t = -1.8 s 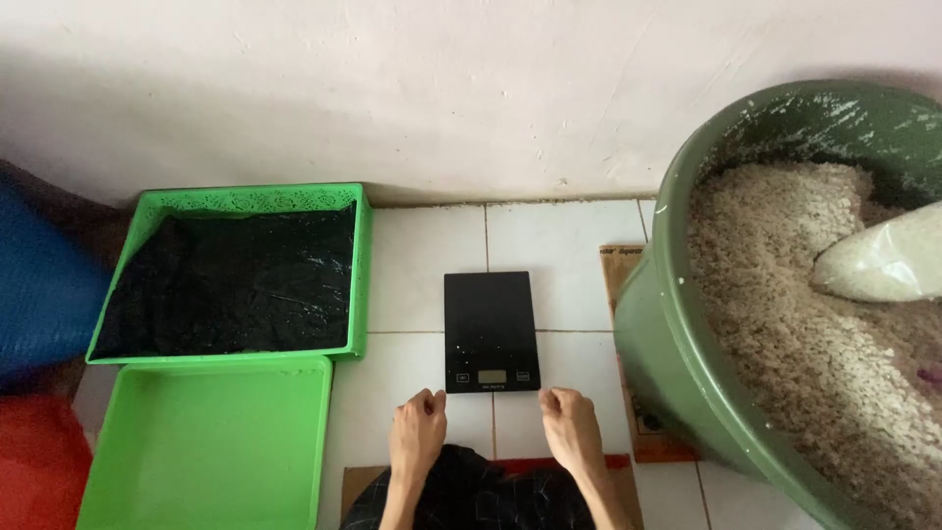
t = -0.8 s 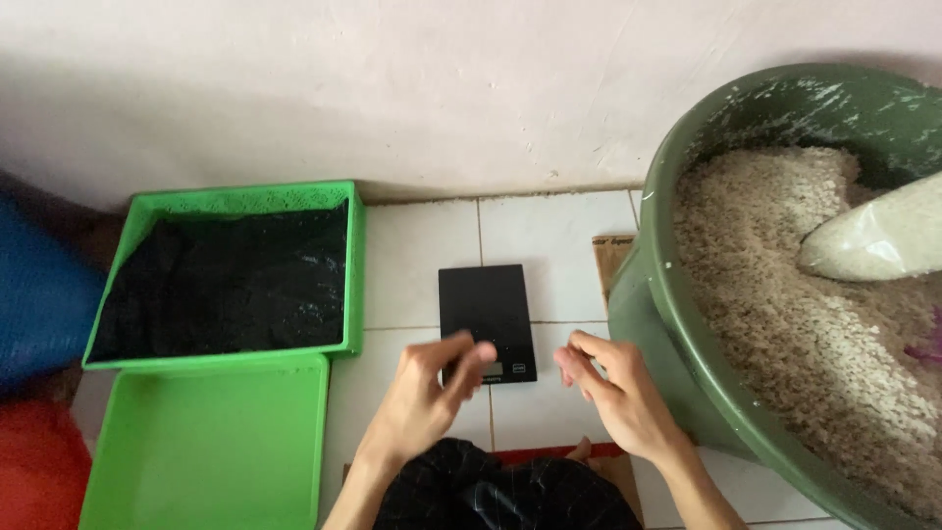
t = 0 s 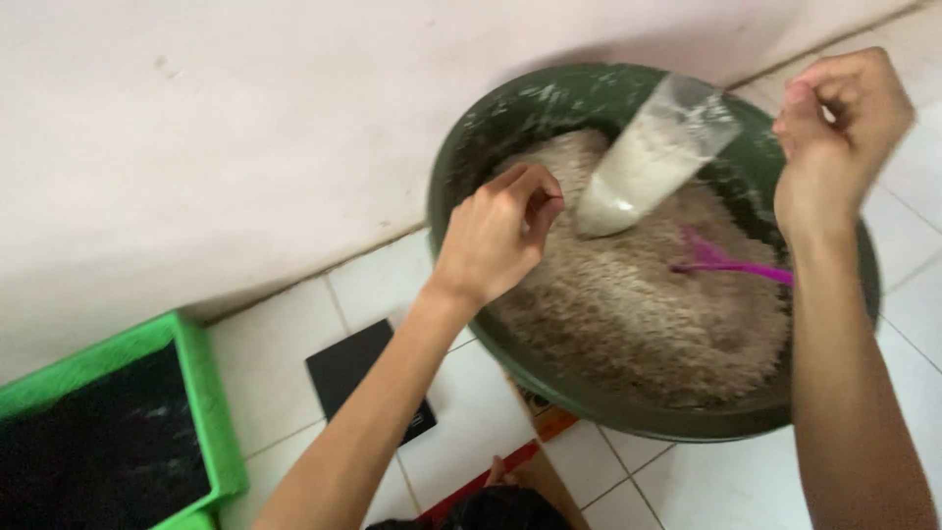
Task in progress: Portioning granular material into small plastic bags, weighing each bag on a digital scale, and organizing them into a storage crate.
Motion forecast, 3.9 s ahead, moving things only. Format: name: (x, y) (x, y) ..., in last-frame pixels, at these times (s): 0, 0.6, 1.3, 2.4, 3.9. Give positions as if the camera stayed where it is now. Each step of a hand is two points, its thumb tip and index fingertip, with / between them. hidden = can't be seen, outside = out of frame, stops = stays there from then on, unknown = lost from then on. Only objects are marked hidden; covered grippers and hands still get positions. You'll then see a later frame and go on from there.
clear plastic bag of white granules: (652, 156) (681, 140) (700, 139) (767, 130) (655, 146)
left hand: (547, 209)/(551, 205) (652, 157)/(640, 156) (610, 151)/(612, 148) (621, 181)/(640, 166) (613, 145)/(617, 142)
right hand: (799, 86)/(809, 84) (678, 208)/(682, 144) (684, 136)/(740, 81) (749, 101)/(783, 121) (686, 145)/(688, 158)

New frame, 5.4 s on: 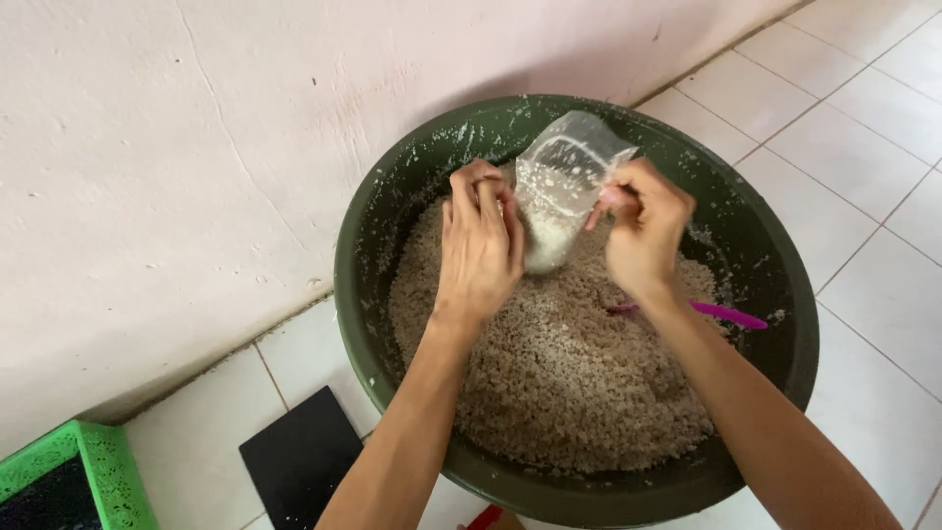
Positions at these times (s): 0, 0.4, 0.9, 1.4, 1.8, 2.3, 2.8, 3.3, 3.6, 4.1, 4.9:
clear plastic bag of white granules: (562, 191) (559, 200) (559, 199) (556, 199) (559, 200) (626, 158) (649, 155) (681, 152) (653, 157) (671, 156) (647, 171)
left hand: (511, 203)/(507, 202) (507, 212)/(505, 213) (509, 217)/(506, 210) (502, 219)/(500, 213) (500, 213)/(493, 211) (481, 217)/(502, 171) (528, 245)/(537, 166) (554, 278)/(571, 242) (508, 232)/(511, 148) (540, 261)/(545, 178) (512, 245)/(519, 166)
right hand: (607, 174)/(601, 195) (605, 183)/(604, 202) (602, 190)/(592, 205) (595, 189)/(582, 195) (540, 280)/(546, 172) (572, 192)/(614, 137) (613, 168)/(651, 146) (653, 157)/(684, 164) (645, 167)/(661, 160) (665, 172)/(697, 169) (678, 157)/(688, 172)

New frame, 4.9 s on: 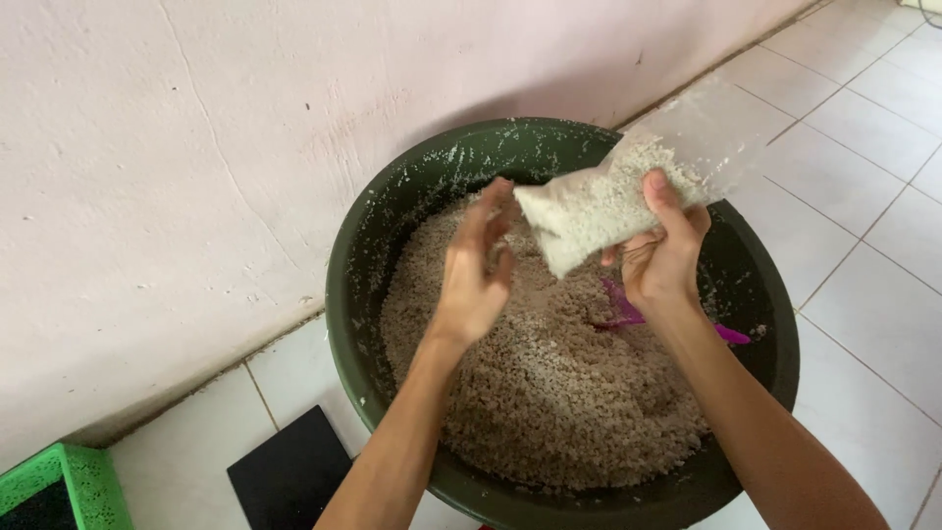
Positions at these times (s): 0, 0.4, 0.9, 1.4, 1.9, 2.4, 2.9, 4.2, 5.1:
clear plastic bag of white granules: (630, 188) (631, 192) (656, 173) (655, 173) (624, 183) (655, 173) (622, 183) (582, 210) (638, 178)
left hand: (501, 263)/(506, 185) (519, 276)/(541, 223) (535, 285)/(555, 251) (521, 265)/(525, 251) (501, 265)/(529, 209) (539, 283)/(569, 250) (499, 251)/(498, 192) (540, 242)/(529, 179) (519, 240)/(529, 203)
right hand: (658, 176)/(669, 189) (670, 182)/(654, 191) (662, 183)/(707, 166) (660, 185)/(707, 169) (611, 209)/(642, 166) (674, 183)/(668, 172) (630, 198)/(617, 176) (564, 229)/(590, 169) (667, 177)/(673, 165)

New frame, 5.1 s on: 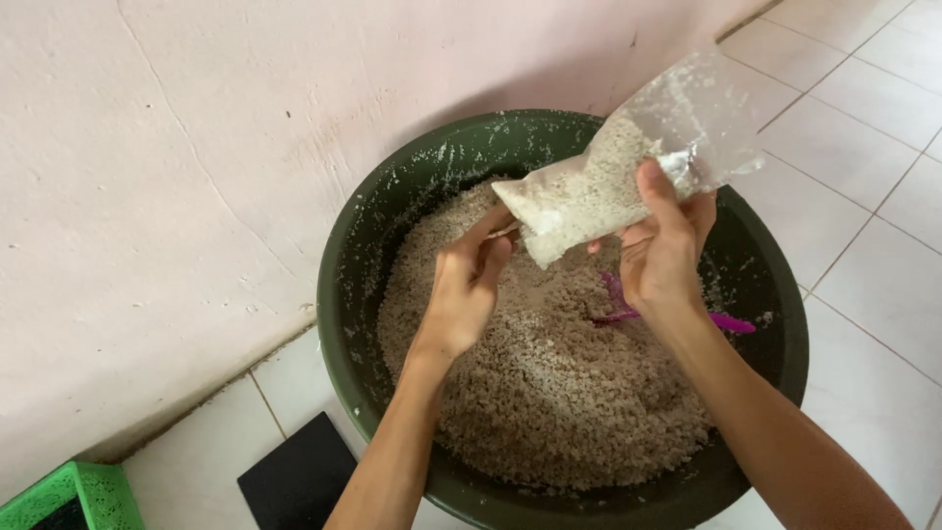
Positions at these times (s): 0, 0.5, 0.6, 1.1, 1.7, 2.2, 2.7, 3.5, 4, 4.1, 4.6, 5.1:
clear plastic bag of white granules: (626, 169) (632, 162) (631, 164) (647, 158) (671, 163) (659, 161) (659, 159) (666, 155) (642, 170) (643, 168) (648, 171) (666, 165)
left hand: (505, 240)/(515, 202) (518, 266)/(529, 215) (517, 264)/(530, 221) (533, 268)/(546, 228) (564, 301)/(602, 254) (528, 272)/(586, 227) (513, 266)/(533, 232) (533, 276)/(560, 252) (496, 259)/(530, 181) (535, 259)/(541, 188) (518, 265)/(522, 189) (550, 290)/(536, 198)
right hand: (653, 168)/(662, 154) (657, 178)/(669, 168) (653, 168)/(664, 164) (669, 167)/(684, 157) (700, 166)/(734, 182) (672, 168)/(724, 178) (696, 164)/(727, 165) (696, 174)/(719, 181) (678, 169)/(702, 145) (670, 181)/(701, 152) (692, 178)/(723, 149) (712, 167)/(729, 153)

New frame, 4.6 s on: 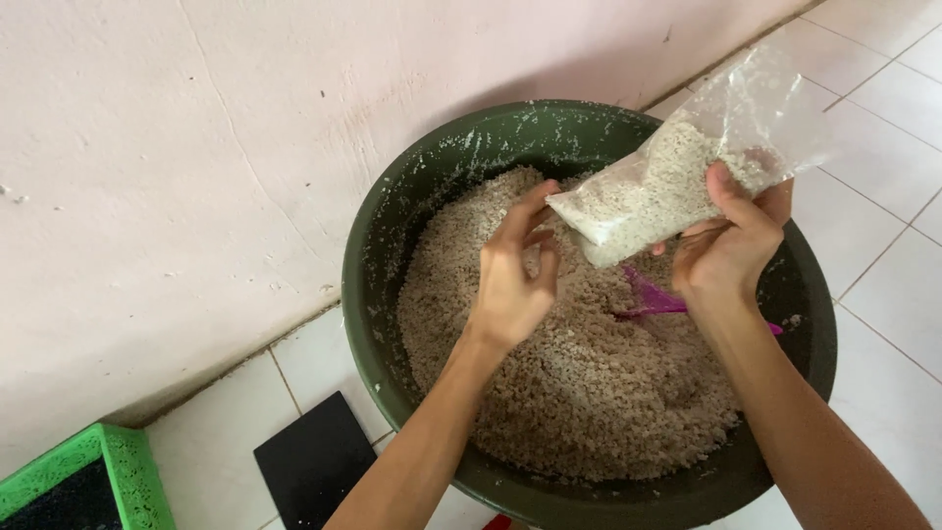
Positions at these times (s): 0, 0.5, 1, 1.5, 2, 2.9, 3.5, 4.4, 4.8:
clear plastic bag of white granules: (680, 169) (700, 164) (717, 153) (693, 162) (673, 168) (658, 164) (627, 182) (606, 200) (677, 151)
left hand: (543, 259)/(551, 181) (573, 285)/(565, 192) (577, 288)/(610, 265) (565, 253)/(549, 237) (592, 286)/(525, 171) (620, 270)/(566, 199) (576, 272)/(548, 241) (566, 253)/(553, 229) (543, 236)/(566, 184)
right hand: (726, 178)/(760, 150) (749, 167)/(767, 154) (758, 168)/(802, 151) (728, 179)/(768, 150) (712, 176)/(740, 140) (598, 256)/(670, 112) (587, 275)/(599, 170) (587, 284)/(595, 189) (603, 207)/(642, 156)

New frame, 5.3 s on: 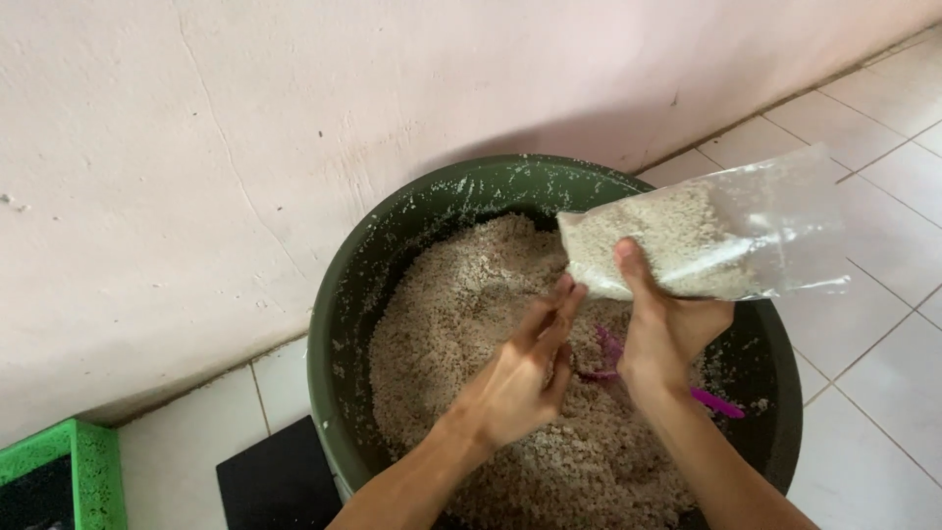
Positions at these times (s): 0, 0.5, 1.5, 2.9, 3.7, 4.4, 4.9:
clear plastic bag of white granules: (689, 236) (670, 233) outside (225, 529) (216, 509) outside outside
left hand: (548, 352)/(579, 284) (555, 358)/(557, 346) outside outside outside outside outside
right hand: (626, 250)/(670, 234) (612, 253)/(641, 259) outside outside/(241, 508) outside/(237, 493) outside outside/(230, 529)

